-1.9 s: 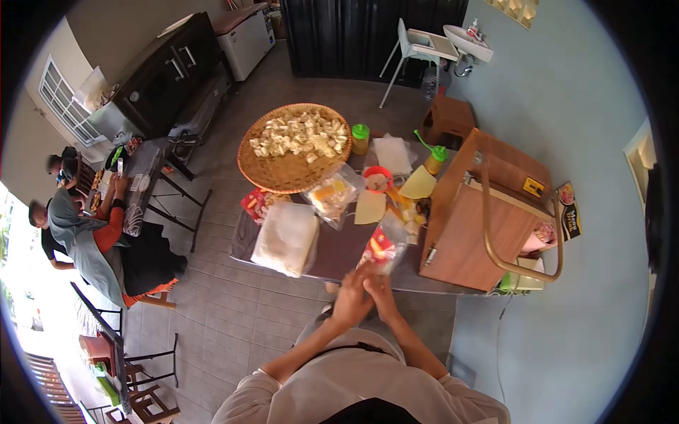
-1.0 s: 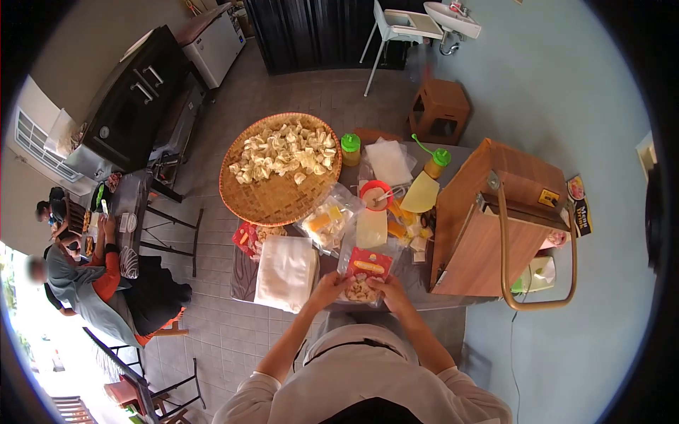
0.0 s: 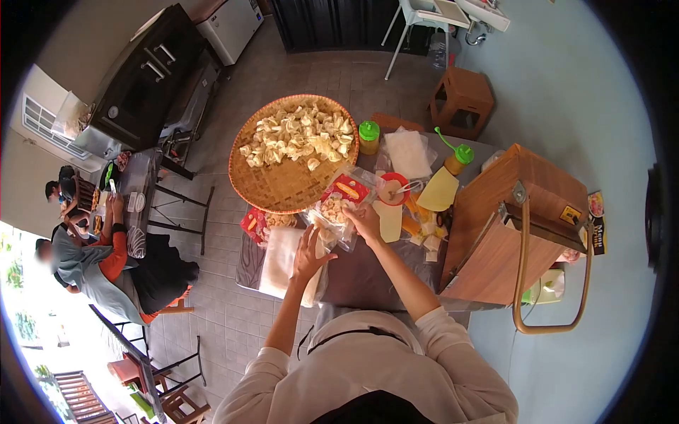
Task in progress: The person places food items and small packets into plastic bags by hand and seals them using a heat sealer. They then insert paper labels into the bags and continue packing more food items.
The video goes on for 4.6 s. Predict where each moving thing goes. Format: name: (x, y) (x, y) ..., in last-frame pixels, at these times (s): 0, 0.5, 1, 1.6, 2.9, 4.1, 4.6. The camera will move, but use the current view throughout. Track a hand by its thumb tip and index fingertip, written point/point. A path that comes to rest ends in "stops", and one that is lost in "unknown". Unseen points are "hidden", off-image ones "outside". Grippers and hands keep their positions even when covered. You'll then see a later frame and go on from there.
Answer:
clear plastic bag: hidden hidden (304, 271) (376, 276) (349, 270) stops
red sticker label: hidden hidden hidden (266, 224) (291, 253) (356, 278) (362, 276)
left hand: (333, 254)/(316, 228) (274, 261)/(263, 256) (272, 262)/(276, 259) (257, 233)/(240, 230) (268, 249)/(273, 242) (349, 298)/(354, 268) (357, 296)/(359, 267)
right hand: (344, 209)/(355, 209) (340, 218)/(356, 217) (322, 272)/(332, 263) (396, 288)/(395, 287) (335, 288)/(346, 275) (359, 302)/(353, 296) (366, 301)/(363, 293)

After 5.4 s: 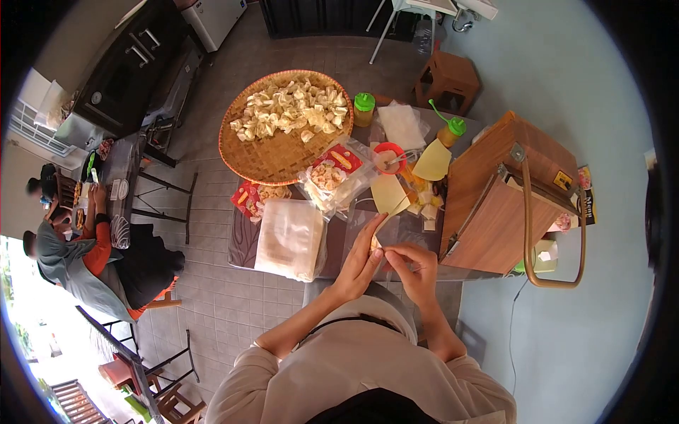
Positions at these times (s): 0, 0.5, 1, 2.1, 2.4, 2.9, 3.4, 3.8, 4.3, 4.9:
red sticker label: (382, 226) (384, 228) (371, 226) (377, 226) (385, 232) (398, 237) (318, 236) (266, 239) (179, 218) (216, 206)
yellow sticker backing paper: (386, 219) (388, 223) (374, 223) (378, 225) (386, 231) (406, 234) (332, 238) (302, 237) (285, 205) (285, 196)
left hand: (381, 249)/(378, 217) (384, 253)/(382, 220) (368, 250)/(365, 223) unknown
right hand: (388, 254)/(385, 246) (390, 255)/(387, 249) (374, 251)/(375, 247) (374, 251)/(373, 248) (374, 256)/(373, 252) (369, 250)/(370, 246) (347, 245)/(348, 242) (329, 226)/(327, 233) (310, 206)/(308, 217) (306, 208)/(308, 210)

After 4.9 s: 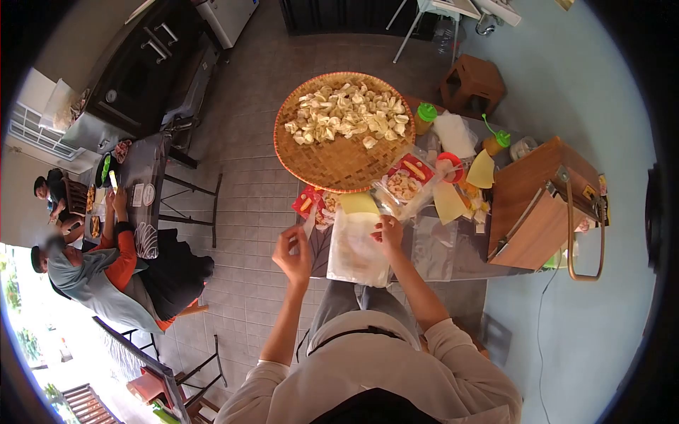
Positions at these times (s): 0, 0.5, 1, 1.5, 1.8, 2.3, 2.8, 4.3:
red sticker label: (310, 220) (428, 263) (453, 257) (438, 252) stops
left hand: (299, 230)/(298, 231) (439, 295)/(442, 292) (436, 272)/(435, 261) (424, 256)/(420, 253) stops
right hand: (382, 217)/(380, 218) (444, 270)/(439, 266) (466, 261)/(464, 258) (450, 257)/(451, 250) stops

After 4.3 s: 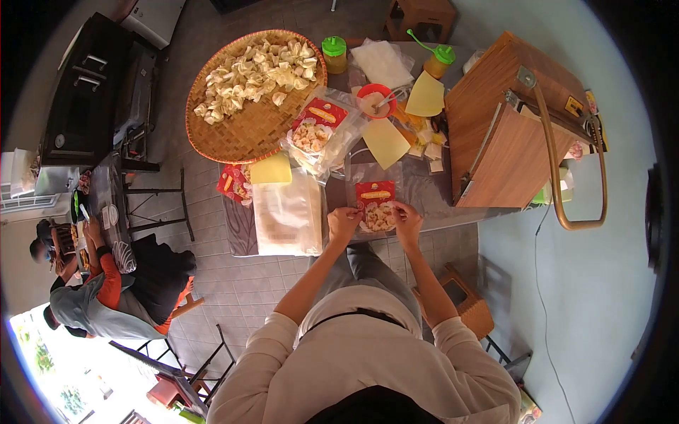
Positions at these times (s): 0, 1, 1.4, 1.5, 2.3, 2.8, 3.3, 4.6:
clear plastic bag: (376, 198) (376, 198) (376, 198) (376, 198) (376, 198) (376, 198) (378, 208) (250, 214)
red sticker label: (377, 206) (375, 206) (375, 206) (375, 206) (377, 209) (377, 209) (380, 215) (259, 210)
left hand: (361, 213)/(356, 210) (362, 214)/(357, 210) (361, 215)/(354, 196) (363, 217)/(357, 194) (367, 238)/(365, 191) (365, 244)/(363, 189) (367, 246)/(368, 193) (219, 190)/(250, 171)
right hand: (395, 209)/(396, 202) (394, 208)/(394, 202) (394, 208)/(394, 202) (392, 210)/(393, 202) (383, 206)/(395, 184) (370, 221)/(374, 199) (403, 214)/(410, 206) (306, 186)/(301, 184)

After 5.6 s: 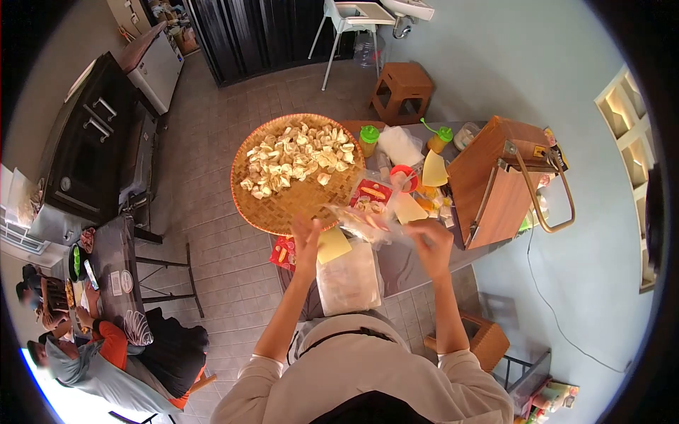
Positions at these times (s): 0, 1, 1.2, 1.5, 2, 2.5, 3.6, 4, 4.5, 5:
clear plastic bag: (366, 224) (358, 230) (359, 232) (390, 255) (409, 252) (412, 257) (412, 260) (422, 259) (383, 243) (363, 236)
red sticker label: (359, 223) (359, 231) (360, 233) (388, 255) (408, 250) (410, 256) (408, 259) (418, 258) (382, 242) (360, 236)
left hand: (319, 226)/(324, 219) (355, 221)/(349, 213) (350, 227)/(345, 219) (347, 228)/(348, 222) (399, 257)/(395, 263) (396, 273)/(391, 281) (396, 275)/(391, 283) (402, 271)/(397, 273) (365, 257)/(361, 259) (342, 248)/(344, 246)
right hand: (409, 233)/(406, 230) (373, 223)/(380, 224) (375, 225)/(381, 226) (391, 239)/(395, 231) (413, 266)/(406, 250) (413, 281)/(397, 266) (413, 279)/(402, 264) (444, 261)/(446, 251) (420, 247)/(423, 242) (409, 240)/(410, 237)

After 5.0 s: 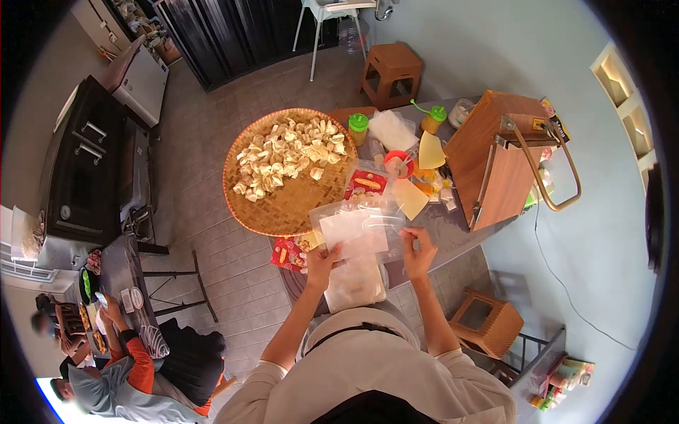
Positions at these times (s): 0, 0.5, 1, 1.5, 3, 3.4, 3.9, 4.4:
clear plastic bag: (359, 231) (368, 232) (364, 229) (370, 241) (306, 228) (246, 235) (244, 235) (256, 231)
red sticker label: (354, 232) (364, 233) (357, 228) (357, 239) (296, 224) (241, 235) (242, 238) (251, 230)
dumpling: (316, 173) (316, 173) (316, 173) (316, 173) (316, 173) (316, 173) (312, 174) (295, 243)
left hand: (339, 246)/(340, 243) (340, 242)/(330, 254) (319, 227)/(331, 226) (322, 231)/(333, 246) (264, 232)/(282, 217) (210, 247)/(229, 228) (208, 249)/(228, 229) (219, 244)/(240, 222)
right hand: (406, 231)/(407, 229) (407, 239)/(404, 232) (423, 231)/(395, 229) (397, 233)/(364, 227) (328, 229)/(309, 219) (314, 185)/(311, 179) (311, 176)/(320, 169) (293, 245)/(292, 235)

